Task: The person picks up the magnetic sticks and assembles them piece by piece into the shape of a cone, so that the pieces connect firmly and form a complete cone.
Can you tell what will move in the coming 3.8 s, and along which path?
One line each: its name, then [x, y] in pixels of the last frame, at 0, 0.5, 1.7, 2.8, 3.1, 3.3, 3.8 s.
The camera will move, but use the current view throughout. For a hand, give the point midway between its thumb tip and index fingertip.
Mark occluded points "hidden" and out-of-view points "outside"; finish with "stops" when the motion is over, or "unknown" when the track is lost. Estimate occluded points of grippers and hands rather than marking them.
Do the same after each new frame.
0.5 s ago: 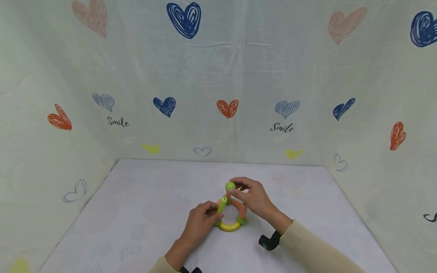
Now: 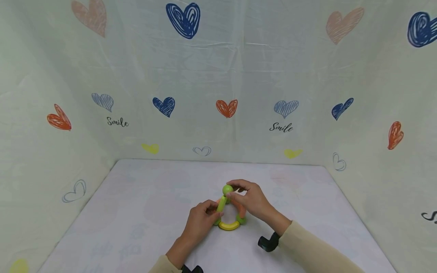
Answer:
straight orange magnetic stick: [242, 212] [242, 212] [243, 211] [238, 207] stops
left hand: [219, 212] [219, 212] [225, 193] stops
right hand: [224, 192] [223, 193] [241, 209] [232, 209] stops

